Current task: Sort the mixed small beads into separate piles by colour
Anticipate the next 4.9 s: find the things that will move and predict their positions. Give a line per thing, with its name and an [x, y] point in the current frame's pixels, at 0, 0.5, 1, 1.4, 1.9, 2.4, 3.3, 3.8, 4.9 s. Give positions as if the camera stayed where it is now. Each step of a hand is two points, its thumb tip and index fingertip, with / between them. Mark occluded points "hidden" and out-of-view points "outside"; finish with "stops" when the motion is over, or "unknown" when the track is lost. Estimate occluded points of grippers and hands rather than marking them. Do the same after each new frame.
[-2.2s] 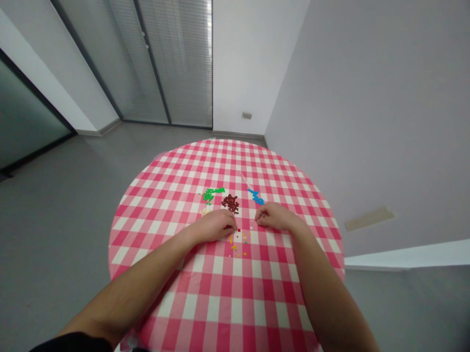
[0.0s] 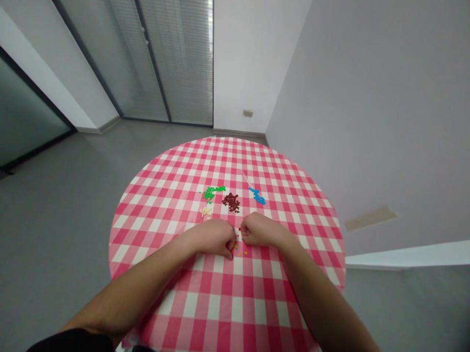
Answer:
dark red bead: [239, 229] [239, 229] [239, 229] [239, 229] [240, 229] [244, 222] [250, 211] hidden [250, 212]
left hand: [230, 257]/[227, 254] [229, 251]/[227, 254] [236, 221]/[236, 224] [238, 220]/[238, 224] [233, 214]/[235, 218] [233, 217]/[236, 221] [232, 215]/[236, 219] [229, 214]/[235, 218] unknown
right hand: [250, 236]/[250, 242] [256, 220]/[257, 226] [253, 225]/[243, 223] [245, 225]/[241, 220] [244, 229]/[240, 232] [241, 227]/[240, 233] [251, 207]/[251, 214] [242, 235]/[237, 238] [257, 212]/[256, 216]

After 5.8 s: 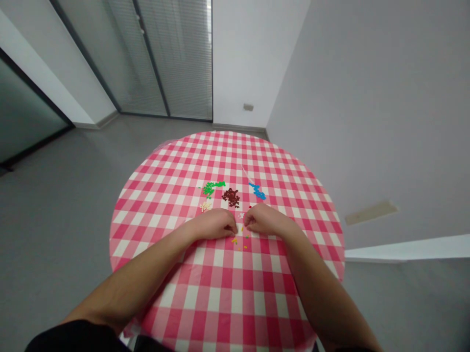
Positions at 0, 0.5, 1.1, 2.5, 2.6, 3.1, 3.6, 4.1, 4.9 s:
left hand: [233, 233]/[236, 240] [229, 233]/[234, 237] [227, 231]/[228, 234] [226, 231]/[226, 234] [226, 231]/[226, 234] [237, 213]/[238, 218] [235, 201]/[238, 207] [222, 189]/[226, 193] [210, 228]/[211, 232]
right hand: [253, 225]/[247, 230] [247, 225]/[240, 231] [245, 229]/[237, 229] [260, 212]/[263, 216] [259, 210]/[263, 215] [243, 209]/[242, 209] [235, 203]/[234, 204] [250, 195]/[249, 198] unknown

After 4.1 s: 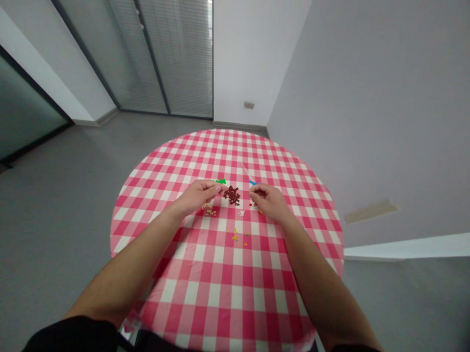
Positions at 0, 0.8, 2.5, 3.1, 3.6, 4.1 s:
yellow bead: [236, 231] [236, 231] [239, 226] [262, 210] hidden hidden
left hand: [222, 186]/[226, 190] [210, 225]/[212, 229] unknown

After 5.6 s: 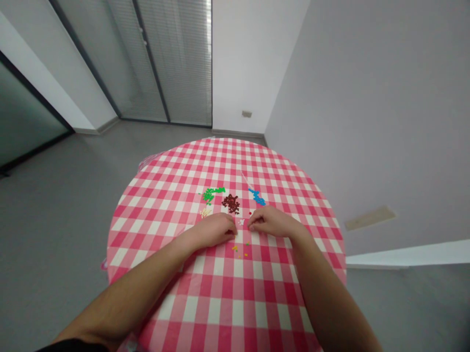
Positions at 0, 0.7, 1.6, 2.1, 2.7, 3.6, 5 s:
small bunch of yellow beads: [235, 248] [235, 248] [235, 248] [235, 248] [235, 246] [239, 221] [260, 220]
left hand: [233, 235]/[237, 240] [239, 211]/[237, 214] [240, 219]/[244, 217] [229, 252]/[232, 252] [232, 245]/[229, 249] [240, 221]/[235, 227] [240, 231]/[243, 234]
right hand: [253, 228]/[247, 231] [238, 209]/[235, 210] [252, 207]/[249, 212] [262, 217]/[264, 222] [262, 216]/[265, 221] [240, 221]/[237, 222] [257, 212]/[258, 216]

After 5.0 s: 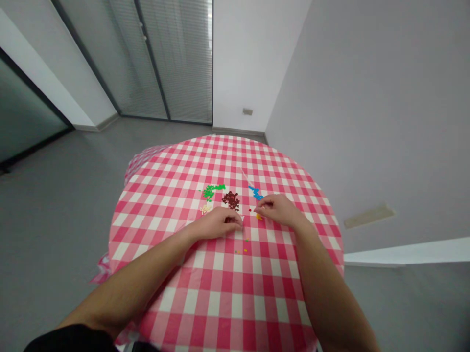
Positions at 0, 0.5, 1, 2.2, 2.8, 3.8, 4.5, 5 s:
yellow bead: [245, 250] [245, 250] [245, 250] [245, 250] [245, 250] hidden [241, 209] [265, 215]
left hand: [240, 228]/[242, 231] [242, 213]/[234, 206] [241, 229]/[246, 230] [246, 215]/[240, 211] [244, 219]/[242, 218] [248, 227]/[247, 233] [243, 209]/[243, 217] [246, 242]/[251, 243]
right hand: [257, 209]/[257, 213] [241, 211]/[237, 210] [261, 223]/[256, 226] [245, 213]/[243, 213] [253, 217]/[246, 219] [261, 208]/[258, 210] [245, 212]/[243, 213] [270, 216]/[267, 220]

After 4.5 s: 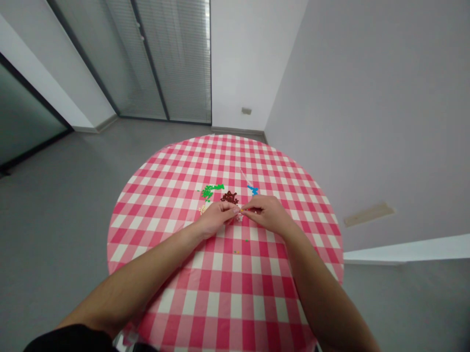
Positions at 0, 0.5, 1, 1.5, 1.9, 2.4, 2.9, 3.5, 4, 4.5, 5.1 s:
yellow bead: [240, 209] [264, 214] [258, 215] hidden hidden hidden hidden hidden hidden hidden hidden
left hand: [242, 209]/[242, 217] [245, 241]/[251, 243] [241, 242]/[242, 248] [239, 250]/[240, 255] [241, 245]/[239, 252] [235, 256]/[242, 254] [240, 249]/[240, 256] [235, 243]/[235, 248] [214, 200]/[211, 201] [215, 195]/[216, 197] [224, 204]/[223, 211]
right hand: [244, 211]/[242, 212] [269, 215]/[266, 220] [263, 217]/[257, 217] [261, 212]/[259, 213] [260, 210]/[259, 211] [258, 214]/[258, 218] [258, 213]/[257, 216] [258, 213]/[257, 214] [256, 215]/[254, 216] stops

